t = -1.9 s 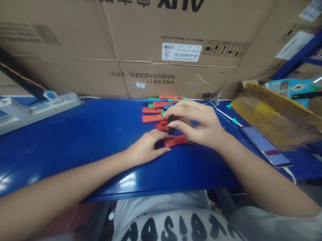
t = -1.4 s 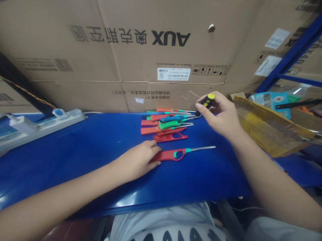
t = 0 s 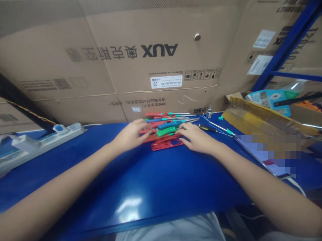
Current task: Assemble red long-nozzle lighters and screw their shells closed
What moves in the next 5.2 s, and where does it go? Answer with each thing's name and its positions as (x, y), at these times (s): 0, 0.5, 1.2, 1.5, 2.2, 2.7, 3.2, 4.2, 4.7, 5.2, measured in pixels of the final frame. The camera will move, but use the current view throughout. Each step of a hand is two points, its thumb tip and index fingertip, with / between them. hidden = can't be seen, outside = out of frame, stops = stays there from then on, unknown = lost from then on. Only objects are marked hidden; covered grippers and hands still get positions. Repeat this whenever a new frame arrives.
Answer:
red lighter shell half: (167, 145) (170, 162) (170, 158) (170, 158) (165, 159) (156, 158) stops
red lighter shell half: (166, 139) (169, 150) (169, 142) (159, 146) stops
metal nozzle with igniter wires: (218, 127) (218, 127) (218, 127) (218, 127) (215, 114) (185, 139) (172, 147) (162, 159) (167, 149) (170, 145)
left hand: (151, 132)/(153, 131) (161, 162)/(167, 152) (159, 164)/(162, 159) (159, 164)/(163, 161) (155, 164)/(163, 157) (148, 164)/(154, 155) (158, 162)/(158, 142) (160, 167)/(162, 163) (162, 167)/(161, 146) (154, 158)/(155, 140)
right hand: (180, 138)/(177, 136) (182, 155)/(181, 155) (182, 144)/(182, 147) (188, 130)/(185, 127) (214, 117)/(212, 114) (182, 141)/(186, 140) (175, 150)/(164, 147) (172, 159)/(166, 161) (174, 150)/(169, 149) (177, 148)/(176, 147)

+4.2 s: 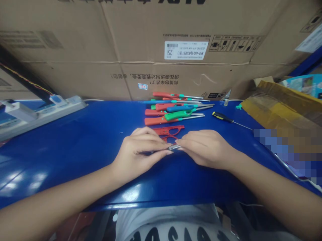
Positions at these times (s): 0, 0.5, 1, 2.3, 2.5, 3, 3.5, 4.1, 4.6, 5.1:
red lighter shell half: (162, 147) (162, 147) (162, 147) (167, 141) (166, 141) stops
metal nozzle with igniter wires: (178, 146) (184, 134) (189, 130) (189, 142) (187, 143) (188, 136) (191, 134) (196, 134) (200, 136) (199, 136)
left hand: (171, 154)/(174, 150) (171, 154)/(171, 131) (163, 143)/(165, 122) (162, 140)/(167, 137) (162, 139)/(166, 136) (162, 129)/(160, 126) (163, 127)/(160, 128) (164, 130)/(159, 133) (164, 133)/(160, 136) (163, 135)/(162, 136)
right hand: (185, 146)/(177, 147) (188, 137)/(182, 134) (190, 135)/(188, 134) (192, 142)/(189, 146) (193, 143)/(191, 147) (188, 140)/(186, 140) (189, 139)/(180, 134) (186, 141)/(184, 136) (187, 142)/(187, 142) (188, 141)/(185, 140)

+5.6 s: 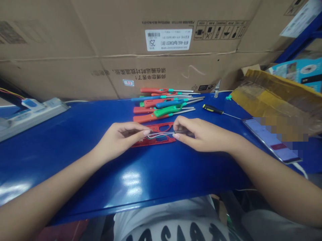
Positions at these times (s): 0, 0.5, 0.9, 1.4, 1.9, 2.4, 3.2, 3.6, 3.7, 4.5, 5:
metal nozzle with igniter wires: (179, 133) (175, 137) stops
left hand: (151, 134)/(150, 132) (151, 138)/(151, 136) (150, 137)/(151, 136) (151, 137)/(151, 135) (149, 139)/(151, 135) stops
right hand: (175, 136)/(177, 135) (176, 137)/(169, 138) (176, 137)/(170, 139) (176, 138)/(169, 138) (177, 140)/(172, 142) (177, 139)/(172, 141) (174, 143)/(177, 142) (175, 143)/(177, 140) (175, 143)/(176, 140) (173, 138)/(176, 140) (173, 139)/(176, 142)

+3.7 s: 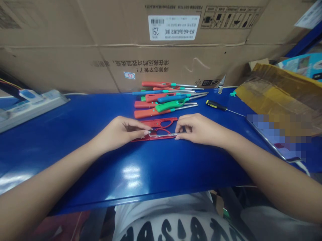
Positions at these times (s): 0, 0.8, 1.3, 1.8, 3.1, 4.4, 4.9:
red lighter shell half: (154, 135) (153, 135) (153, 136) (153, 136) (154, 136) (153, 142) (153, 141)
left hand: (150, 133)/(151, 129) (150, 134)/(151, 130) (151, 134)/(151, 130) (151, 134)/(152, 130) (152, 135)/(153, 131) (156, 139)/(153, 136) (154, 138)/(155, 137)
right hand: (176, 139)/(178, 135) (175, 133)/(178, 136) (175, 134)/(178, 138) (176, 134)/(179, 138) (173, 139)/(170, 138) (171, 143)/(169, 141) (170, 140)/(170, 140)

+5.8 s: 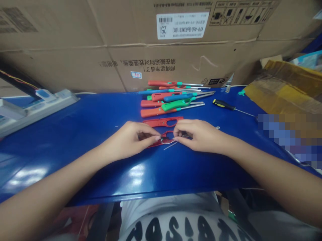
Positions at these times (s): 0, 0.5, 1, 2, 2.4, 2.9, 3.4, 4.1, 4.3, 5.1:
red lighter shell half: (160, 139) (163, 139) (163, 139) (162, 142) (162, 142) (163, 143) (164, 142) (162, 142) (165, 141) (161, 149)
metal nozzle with igniter wires: (183, 135) (183, 136) (182, 138) (182, 135) (182, 136) (182, 136) (182, 137) (181, 138) (182, 142) (184, 147)
left hand: (161, 139)/(162, 139) (163, 141)/(162, 148) (168, 143)/(167, 142) (162, 141)/(166, 144) (161, 141)/(163, 141) (160, 144)/(158, 145) (162, 146)/(162, 143) (161, 146)/(163, 140) (160, 147)/(165, 140) (162, 153)/(165, 148)
right hand: (176, 139)/(177, 139) (177, 140)/(175, 139) (170, 145)/(169, 146) (170, 139)/(168, 138) (170, 137)/(169, 138) (171, 138)/(168, 139) (172, 139)/(167, 138) (173, 151)/(169, 141) (175, 145)/(170, 141) (179, 150)/(176, 151)

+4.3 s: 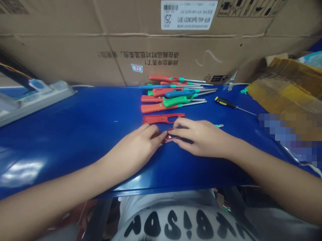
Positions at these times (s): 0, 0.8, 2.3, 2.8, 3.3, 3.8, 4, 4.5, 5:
red lighter shell half: (166, 137) (162, 145) (163, 139) stops
left hand: (161, 144)/(166, 136) (163, 149)/(165, 144) (166, 143)/(167, 139) stops
right hand: (176, 141)/(171, 138) (180, 147)/(177, 148) (176, 144)/(175, 144) (176, 143)/(176, 144) (177, 142)/(175, 143) (180, 144)/(179, 144) (181, 143)/(180, 144) (181, 142)/(177, 144) (181, 142)/(180, 146)

